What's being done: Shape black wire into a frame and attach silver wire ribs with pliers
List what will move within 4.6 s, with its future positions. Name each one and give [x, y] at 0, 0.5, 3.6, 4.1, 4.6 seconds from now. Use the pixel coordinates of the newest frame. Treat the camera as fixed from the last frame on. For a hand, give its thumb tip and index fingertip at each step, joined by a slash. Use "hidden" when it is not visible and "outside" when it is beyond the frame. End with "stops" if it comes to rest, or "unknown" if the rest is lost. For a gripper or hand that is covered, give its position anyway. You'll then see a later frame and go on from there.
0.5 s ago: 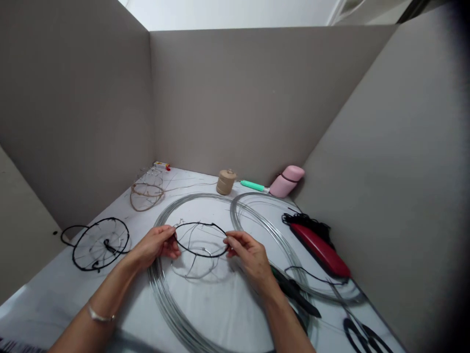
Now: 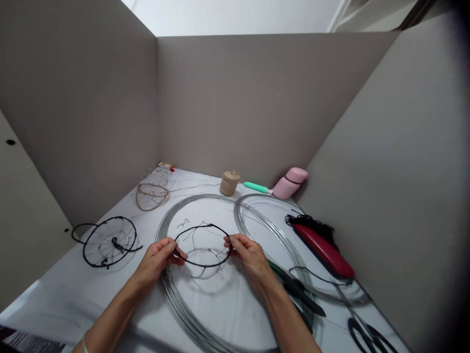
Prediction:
right hand: [229, 236]/[224, 240] [229, 237]/[228, 244] [268, 285]/[254, 283] [269, 288]/[263, 296] [223, 327]/[211, 318]

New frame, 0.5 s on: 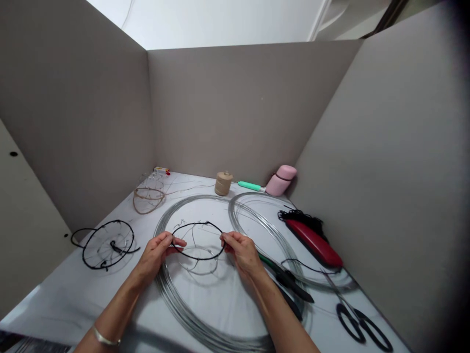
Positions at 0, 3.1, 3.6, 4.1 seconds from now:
right hand: [221, 233]/[221, 240] [260, 276]/[248, 276] [259, 278]/[255, 286] [212, 310]/[203, 305]

